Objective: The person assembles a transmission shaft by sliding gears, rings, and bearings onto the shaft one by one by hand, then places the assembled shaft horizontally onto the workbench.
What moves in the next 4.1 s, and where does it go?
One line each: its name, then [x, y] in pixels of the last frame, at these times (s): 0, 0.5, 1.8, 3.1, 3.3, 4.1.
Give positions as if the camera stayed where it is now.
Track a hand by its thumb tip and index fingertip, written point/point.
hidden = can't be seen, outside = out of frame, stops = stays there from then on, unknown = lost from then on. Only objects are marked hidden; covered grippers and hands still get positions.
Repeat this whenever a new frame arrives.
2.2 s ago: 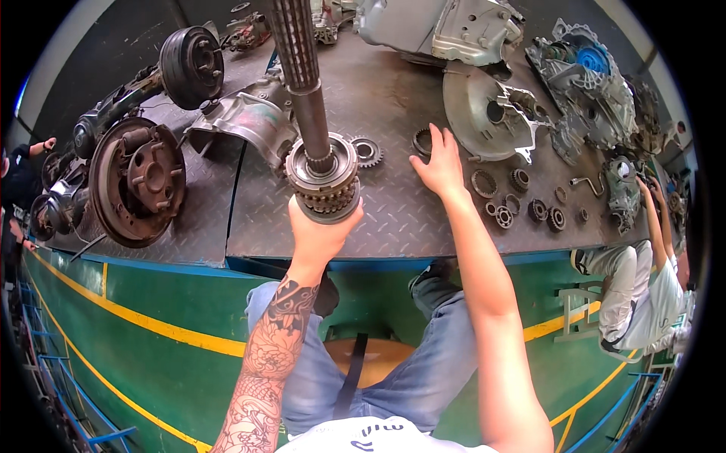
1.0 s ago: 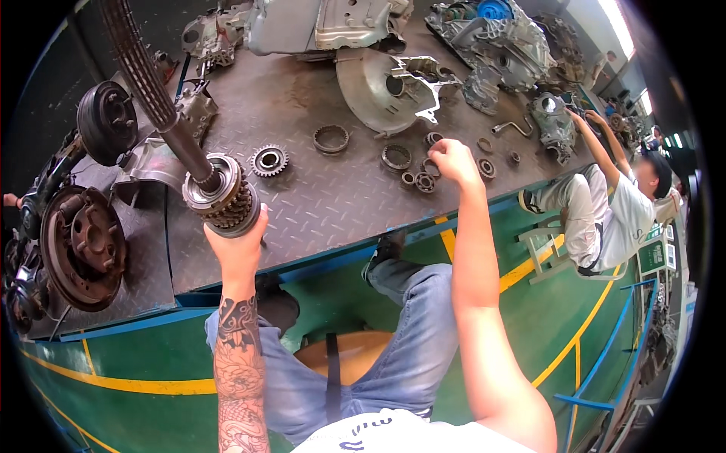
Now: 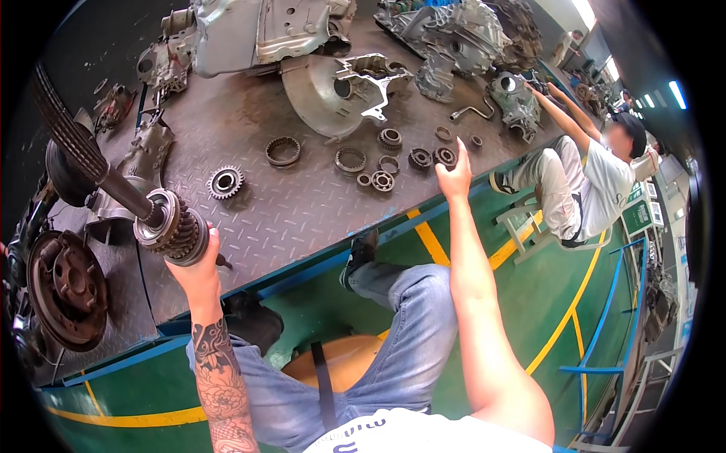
splined transmission shaft with gear stack: [136, 204] [136, 202] [163, 192] [147, 196] [158, 184] [201, 158]
toothed synchronizer hub gear: [445, 157] [446, 158] [449, 158] [461, 147] [445, 111] hidden
left hand: [214, 231]/[190, 216] [211, 229]/[194, 220] [225, 230]/[208, 219] [220, 228]/[200, 216] [225, 226]/[203, 214] [235, 222]/[213, 207]
right hand: [443, 164]/[460, 140] [438, 161]/[458, 143] [443, 157]/[463, 145] [449, 152]/[469, 133] [439, 131]/[465, 89] unknown

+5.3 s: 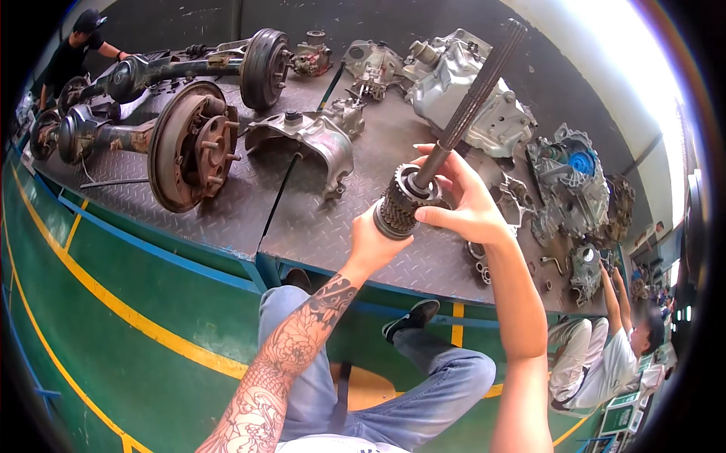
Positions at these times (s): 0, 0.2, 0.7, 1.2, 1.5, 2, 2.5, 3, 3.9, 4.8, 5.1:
splined transmission shaft with gear stack: [432, 165] [435, 165] [437, 171] [405, 176] [420, 176] [423, 173] [372, 161] [363, 137] [365, 146] [353, 145] [434, 167]
toothed synchronizer hub gear: [416, 185] [416, 183] [420, 191] [397, 193] [407, 196] [410, 191] [367, 182] [358, 155] [359, 167] [349, 165] [416, 188]
synchronizer sleeve ring: [442, 210] [442, 210] [442, 210] [436, 207] [456, 188] [561, 99] [510, 91] [419, 170] [412, 181] [394, 170] [435, 181]
left hand: [411, 233]/[400, 207] [412, 231]/[401, 206] [413, 234]/[402, 211] [405, 238]/[399, 219] [408, 238]/[400, 215] [409, 236]/[399, 211] [388, 230]/[374, 210] [386, 222]/[371, 194] [389, 224]/[376, 198] [381, 225]/[363, 200] [415, 238]/[407, 217]
right hand: [417, 215]/[418, 149] [425, 203]/[416, 148] [480, 177]/[460, 149] [424, 218]/[447, 192] [455, 192]/[467, 177] [600, 109]/[554, 78] [490, 87]/[495, 71] [414, 195]/[435, 155] [407, 206]/[427, 154] [384, 206]/[390, 139] [430, 215]/[421, 136]

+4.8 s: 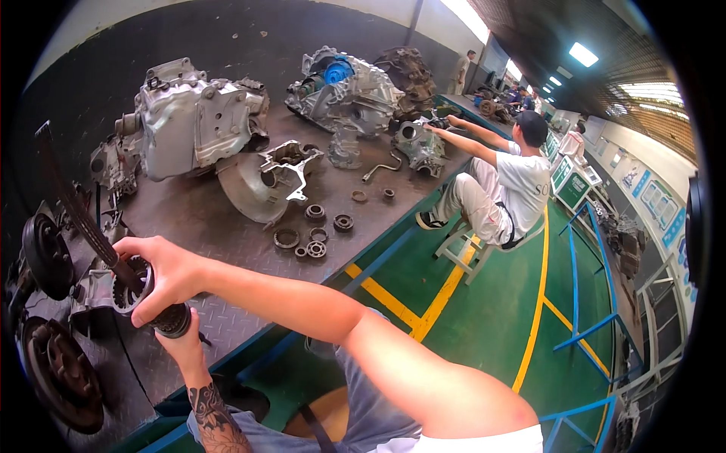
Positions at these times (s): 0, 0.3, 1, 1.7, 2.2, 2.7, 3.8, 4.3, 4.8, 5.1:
splined transmission shaft with gear stack: [123, 272] [179, 230] [181, 232] [183, 235] [182, 232] [182, 229] [177, 237] [169, 241] [174, 243] [173, 246]
toothed synchronizer hub gear: [134, 289] [182, 259] [185, 259] [187, 258] [185, 260] [186, 255] [179, 260] [175, 266] [180, 269] [181, 271]
synchronizer sleeve ring: [134, 284] [152, 269] [149, 276] [153, 275] [157, 272] [152, 273] [152, 288] [154, 288] [163, 288] [164, 286]
left hand: [192, 308]/[167, 301] [216, 297]/[198, 286] unknown
right hand: [142, 325]/[113, 265] [165, 304]/[123, 241] [151, 313]/[131, 235] [174, 306]/[124, 240] [153, 307]/[143, 237] [173, 302]/[124, 237] [155, 311]/[141, 234] [166, 317]/[139, 233] [163, 318]/[147, 239] [167, 325]/[156, 235]

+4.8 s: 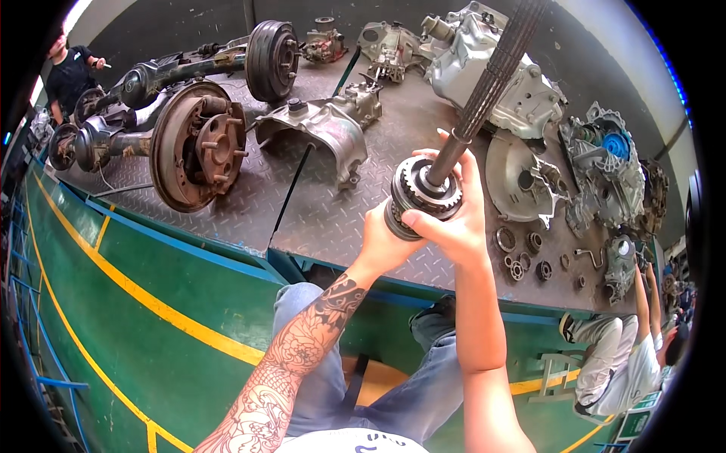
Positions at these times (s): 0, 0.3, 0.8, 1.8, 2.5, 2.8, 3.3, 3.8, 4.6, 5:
splined transmission shaft with gear stack: [446, 160] [440, 160] [391, 150] [396, 150] [423, 141] [435, 134] [434, 138] [374, 140] [379, 145] [408, 159]
toothed synchronizer hub gear: [431, 183] [427, 184] [389, 179] [396, 173] [414, 168] [424, 160] [424, 165] [378, 172] [381, 171] [402, 182]
synchronizer sleeve ring: [427, 190] [428, 190] [389, 187] [394, 181] [415, 176] [416, 169] [419, 173] [379, 181] [381, 179] [400, 190]
left hand: [435, 227]/[422, 195] [430, 227]/[419, 199] [415, 231]/[407, 209] [418, 228]/[402, 205] [426, 218]/[411, 190] [428, 212]/[409, 186] [429, 217]/[412, 190] [411, 222]/[402, 196] [412, 226]/[401, 204] [420, 235]/[408, 198]
right hand: [405, 214]/[442, 137] [402, 222]/[452, 142] [529, 223]/[524, 216] [505, 271]/[511, 256] [407, 211]/[430, 131] [412, 201]/[424, 134] [409, 205]/[424, 143] [401, 232]/[438, 156] [459, 237]/[467, 213] [396, 200]/[417, 169]

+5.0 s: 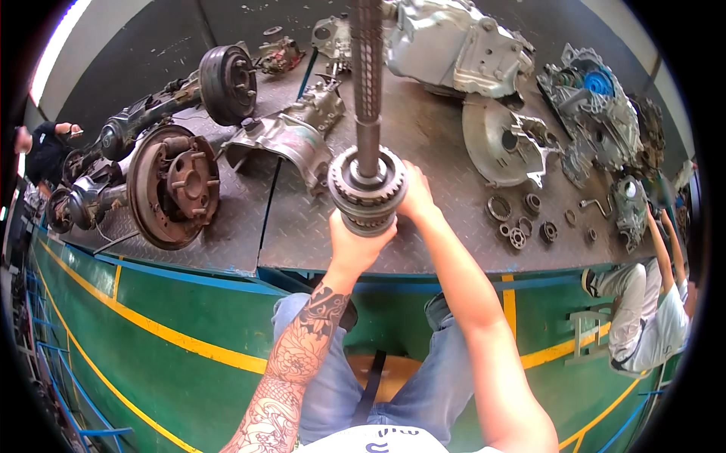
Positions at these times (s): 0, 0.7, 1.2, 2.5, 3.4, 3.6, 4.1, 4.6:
splined transmission shaft with gear stack: [368, 149] [367, 139] [365, 136] [365, 134] [368, 136] [365, 136] [336, 131] [325, 130]
toothed synchronizer hub gear: [368, 174] [367, 166] [366, 162] [366, 162] [369, 164] [367, 164] [345, 164] [335, 160]
synchronizer sleeve ring: [368, 182] [367, 175] [367, 171] [366, 170] [369, 172] [366, 173] [348, 172] [338, 169]
helical gear with raised collar: [425, 185] [439, 191] [428, 193] [440, 193] [443, 189] [434, 198] [422, 218] [426, 225]
left hand: [398, 224]/[377, 189] [395, 216]/[384, 197] [393, 214]/[382, 194] [395, 213]/[384, 194] [395, 215]/[384, 194] [397, 216]/[384, 195] [388, 214]/[373, 193] [381, 209]/[366, 190]
right hand: [376, 191]/[391, 155] [453, 176]/[439, 168] [451, 177]/[427, 184] [458, 172]/[429, 188] [467, 170]/[426, 185] [446, 179]/[426, 190] [404, 236]/[428, 200] [477, 231]/[490, 220]

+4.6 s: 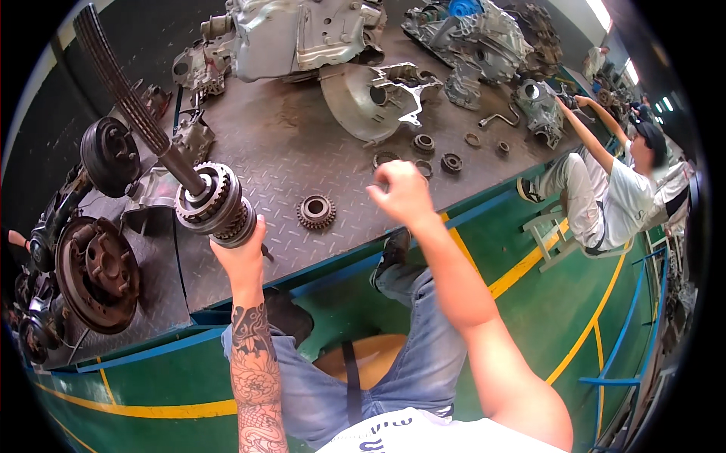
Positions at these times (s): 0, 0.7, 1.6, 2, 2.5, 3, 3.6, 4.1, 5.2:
splined transmission shaft with gear stack: [184, 170] [190, 164] [238, 153] [237, 148] [232, 144] [234, 139] [240, 133] [247, 135] [237, 127]
toothed synchronizer hub gear: [203, 193] [210, 188] [242, 177] [243, 176] [238, 177] [241, 174] [246, 169] [250, 171] [239, 167]
synchronizer sleeve ring: [209, 199] [215, 195] [244, 185] [245, 183] [241, 185] [244, 182] [248, 177] [252, 179] [241, 178]
helical gear with raised collar: [316, 212] [316, 212] [316, 212] [316, 212] [316, 212] [315, 211] [290, 112] hidden [192, 176]
small needle roller bearing: [399, 181] [400, 180] [97, 11] [228, 133] [199, 182] [235, 162] [239, 159] [246, 162] hidden
left hand: [261, 218]/[241, 206] [265, 214]/[245, 202] [276, 214]/[258, 203] [277, 213]/[256, 199] [275, 213]/[255, 198] [277, 213]/[256, 199] [276, 209]/[255, 195] [281, 211]/[258, 198] [273, 209]/[249, 194]
right hand: [371, 194]/[379, 179] [400, 188]/[402, 183] outside [139, 82]/[153, 37] [213, 172]/[202, 134] [323, 233]/[299, 190] [286, 133]/[275, 95] unknown

